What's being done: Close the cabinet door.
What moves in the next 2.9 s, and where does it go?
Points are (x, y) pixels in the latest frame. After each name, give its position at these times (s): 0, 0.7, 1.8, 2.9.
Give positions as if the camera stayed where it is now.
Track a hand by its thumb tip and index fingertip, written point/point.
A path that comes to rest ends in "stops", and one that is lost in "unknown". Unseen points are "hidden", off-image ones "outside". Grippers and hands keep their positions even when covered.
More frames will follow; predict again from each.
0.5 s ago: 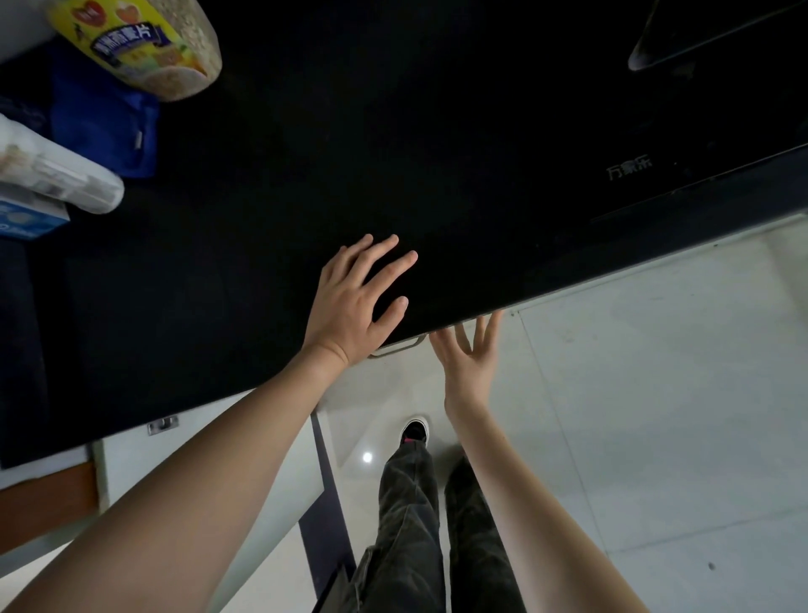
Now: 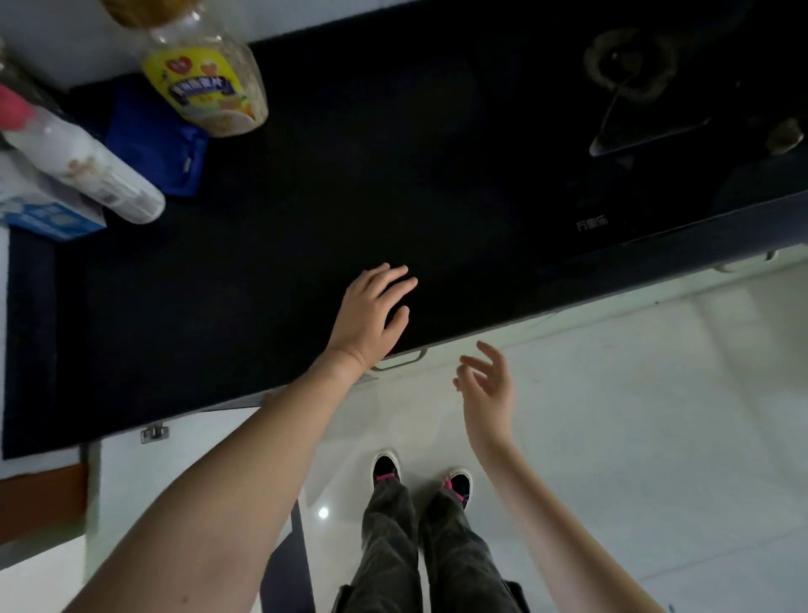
pale green cabinet door with metal handle: (151, 470) (122, 527) (242, 469) (264, 413)
left hand: (405, 306)/(412, 282) (103, 537)/(84, 520) (235, 459)/(215, 454) (250, 400)/(229, 393)
right hand: (462, 368)/(476, 343) (214, 399)/(191, 366) (285, 381)/(257, 345) (285, 376)/(255, 344)

